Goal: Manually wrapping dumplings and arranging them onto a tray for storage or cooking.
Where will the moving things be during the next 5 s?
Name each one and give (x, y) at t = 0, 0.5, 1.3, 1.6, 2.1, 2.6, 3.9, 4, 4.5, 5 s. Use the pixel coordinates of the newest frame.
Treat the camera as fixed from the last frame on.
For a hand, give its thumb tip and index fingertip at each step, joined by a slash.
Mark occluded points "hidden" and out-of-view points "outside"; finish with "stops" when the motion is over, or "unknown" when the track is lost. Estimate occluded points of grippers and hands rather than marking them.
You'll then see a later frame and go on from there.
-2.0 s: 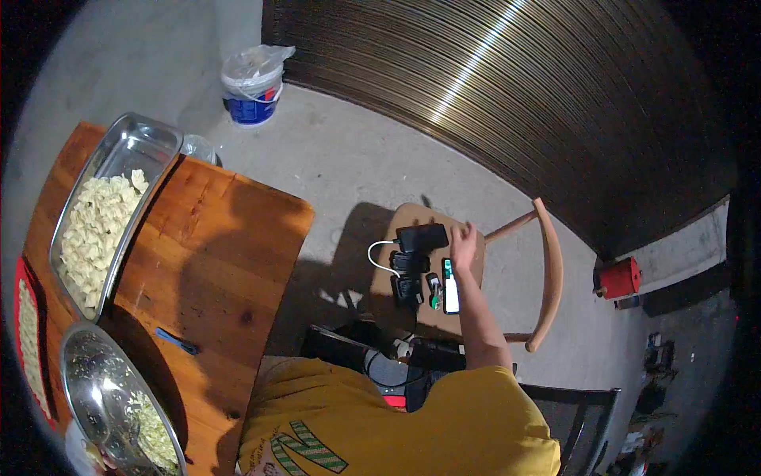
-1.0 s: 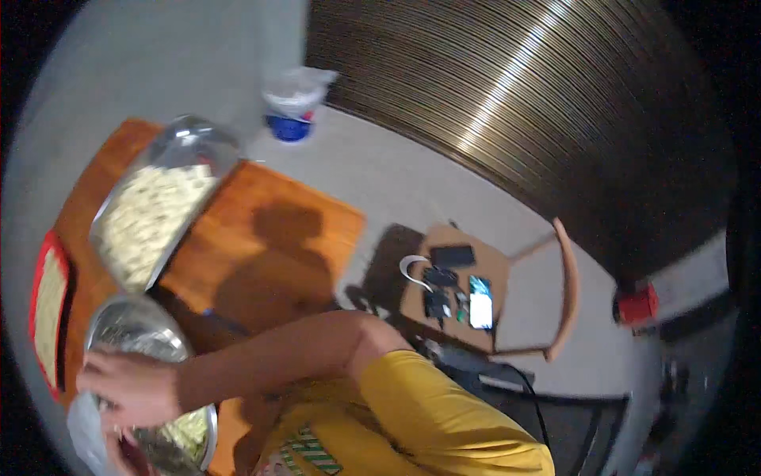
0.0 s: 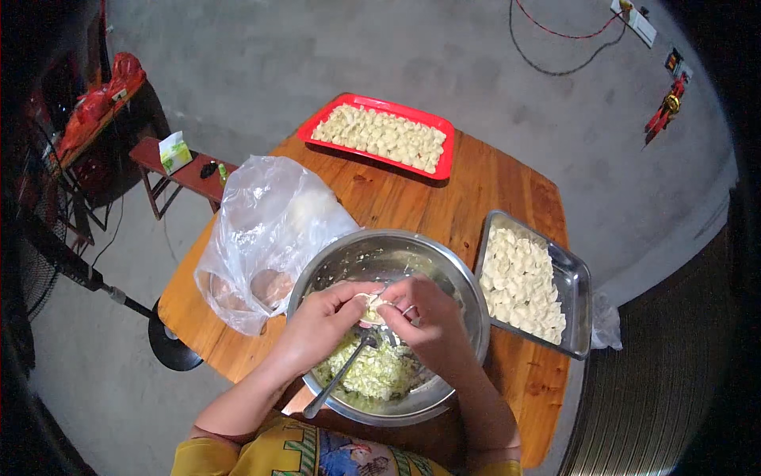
dumpling (filled dough wrapper): (372, 308) (380, 316) (391, 312) (394, 318) (392, 316) (390, 320) (405, 317) (406, 317) (407, 319) (412, 320)
left hand: (366, 302)/(379, 292) (374, 308)/(375, 306) (384, 309)/(386, 302) (394, 316)/(393, 308) (386, 306)/(387, 300) (387, 314)/(386, 309) (399, 311)/(397, 304) (399, 311)/(398, 305) (400, 308)/(400, 307) (408, 315)/(405, 309)
right hand: (386, 311)/(393, 298) (391, 315)/(397, 305) (402, 312)/(411, 299) (408, 318)/(418, 303) (408, 317)/(413, 301) (402, 324)/(403, 313) (414, 316)/(423, 303) (414, 319)/(422, 305) (414, 324)/(417, 312) (420, 320)/(425, 308)

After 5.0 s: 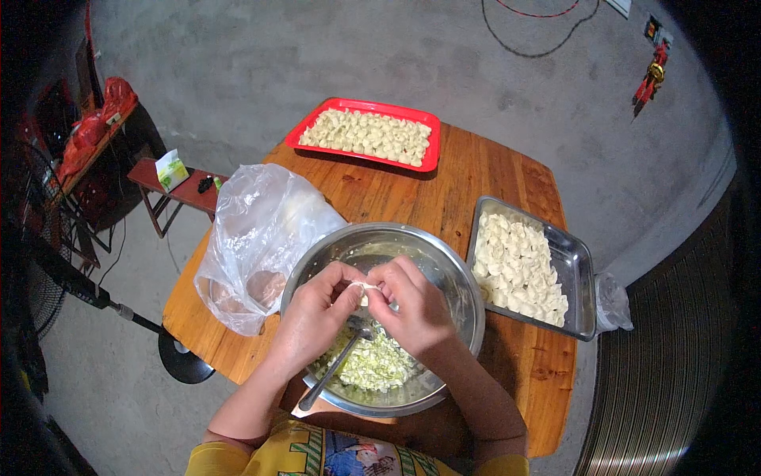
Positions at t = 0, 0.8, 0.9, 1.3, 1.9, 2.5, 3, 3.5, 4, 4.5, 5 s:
left hand: (359, 288)/(358, 284) (356, 280)/(355, 278) (356, 282)/(356, 280) (359, 288)/(359, 284) (355, 289)/(364, 272) (361, 284)/(365, 266) (358, 282)/(368, 274) (358, 282)/(366, 272) stops

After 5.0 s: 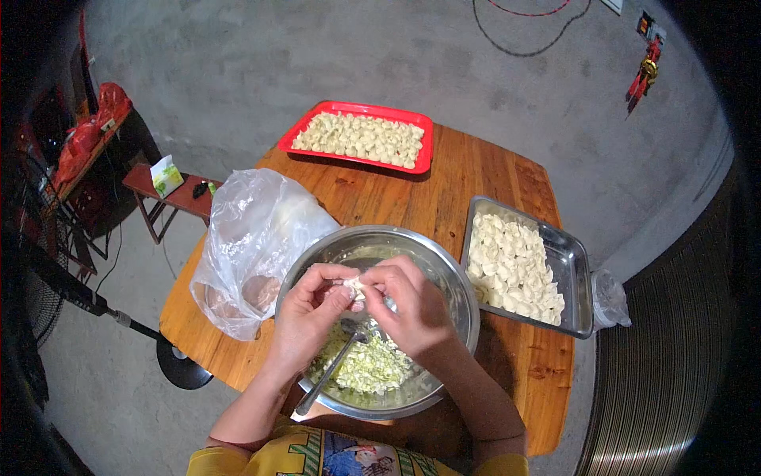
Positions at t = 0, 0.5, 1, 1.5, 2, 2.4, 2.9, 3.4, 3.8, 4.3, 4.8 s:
dumpling (filled dough wrapper): (356, 288) (347, 281) (349, 289) (348, 288) (329, 287) (330, 286) (331, 292) (334, 295) (321, 290) (326, 290) (331, 285)
left hand: (351, 291)/(353, 275) (343, 292)/(339, 266) (337, 292)/(341, 284) (334, 294)/(339, 286) (315, 295)/(317, 274) (318, 292)/(322, 270) (321, 298)/(328, 281) (325, 301)/(332, 286) (310, 301)/(304, 270) (315, 301)/(316, 273) (314, 293)/(325, 278)
right hand: (368, 294)/(369, 275) (360, 302)/(357, 279) (363, 307)/(355, 289) (363, 315)/(351, 296) (348, 299)/(347, 270) (347, 299)/(345, 277) (353, 306)/(348, 294) (359, 313)/(344, 293) (348, 305)/(345, 277) (347, 303)/(346, 286) (358, 299)/(359, 272)

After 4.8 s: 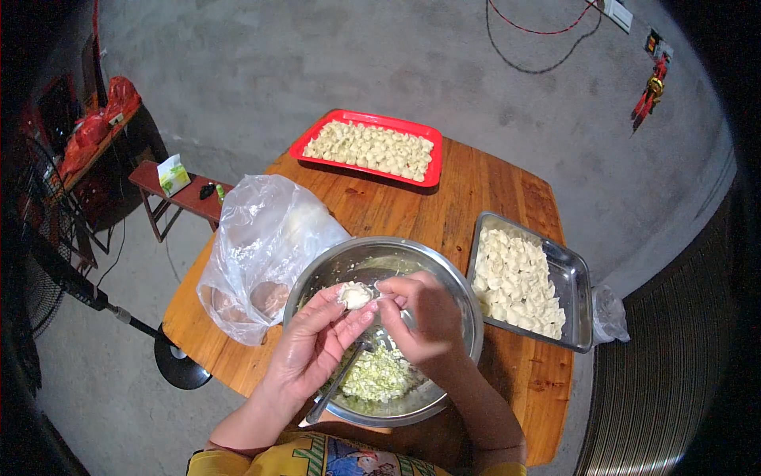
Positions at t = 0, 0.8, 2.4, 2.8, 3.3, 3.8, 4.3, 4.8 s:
dumpling (filled dough wrapper): (356, 295) (384, 299) (431, 277) (587, 304) (569, 330) (571, 332) (563, 333) (555, 367)
left hand: (339, 302)/(349, 288) (382, 302)/(387, 291) (432, 279)/(427, 272) (372, 275)/(372, 263) (279, 305)/(283, 295) (274, 307)/(279, 295) (231, 308)/(238, 285) unknown
right hand: (381, 308)/(386, 284) (410, 305)/(413, 285) (460, 292)/(468, 266) (585, 304)/(593, 301) (572, 330)/(579, 327) (580, 330)/(582, 331) (574, 331)/(576, 332) outside/(343, 464)

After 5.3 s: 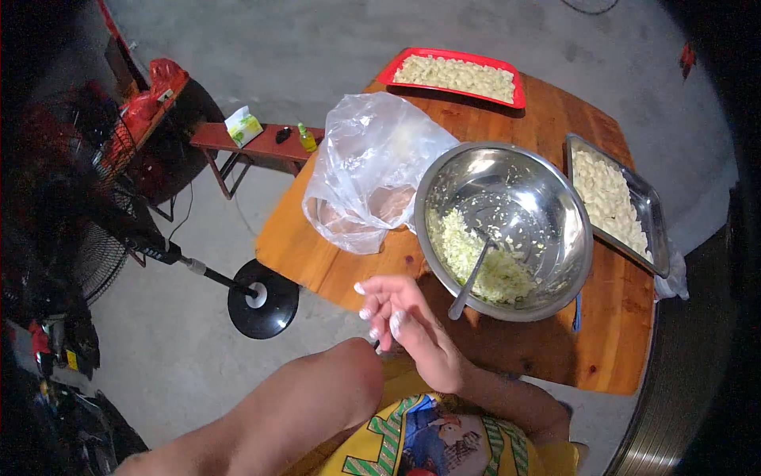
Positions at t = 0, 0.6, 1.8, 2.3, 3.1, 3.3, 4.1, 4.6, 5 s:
right hand: (391, 311)/(360, 286) (320, 300)/(294, 273) (266, 329)/(269, 293) (261, 328)/(261, 302) (246, 348)/(247, 333) (253, 344)/(245, 332) (296, 321)/(286, 318) (326, 304)/(307, 307) (331, 297)/(315, 303)

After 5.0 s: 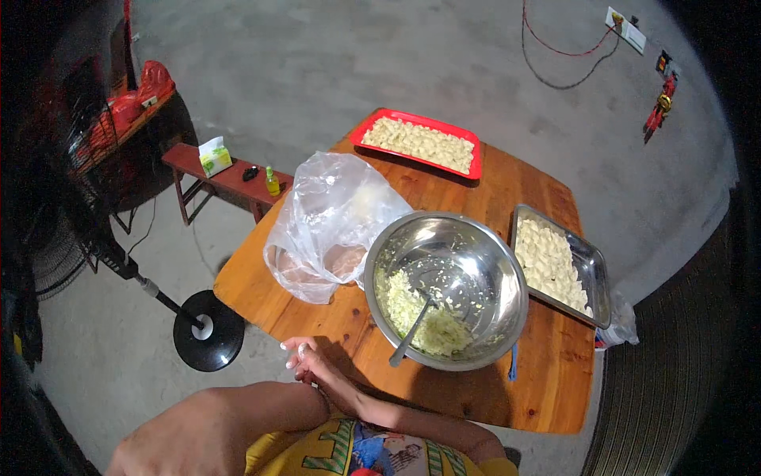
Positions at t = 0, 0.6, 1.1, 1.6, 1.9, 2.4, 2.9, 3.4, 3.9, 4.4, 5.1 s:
right hand: (298, 339)/(282, 342) (297, 350)/(279, 346) (293, 352)/(275, 347) (306, 355)/(280, 343) (300, 354)/(283, 349) (415, 371)/(361, 334) (595, 261)/(590, 261) (580, 238)/(580, 233) (572, 223)/(572, 219) (579, 225)/(579, 221) (573, 230)/(576, 225)

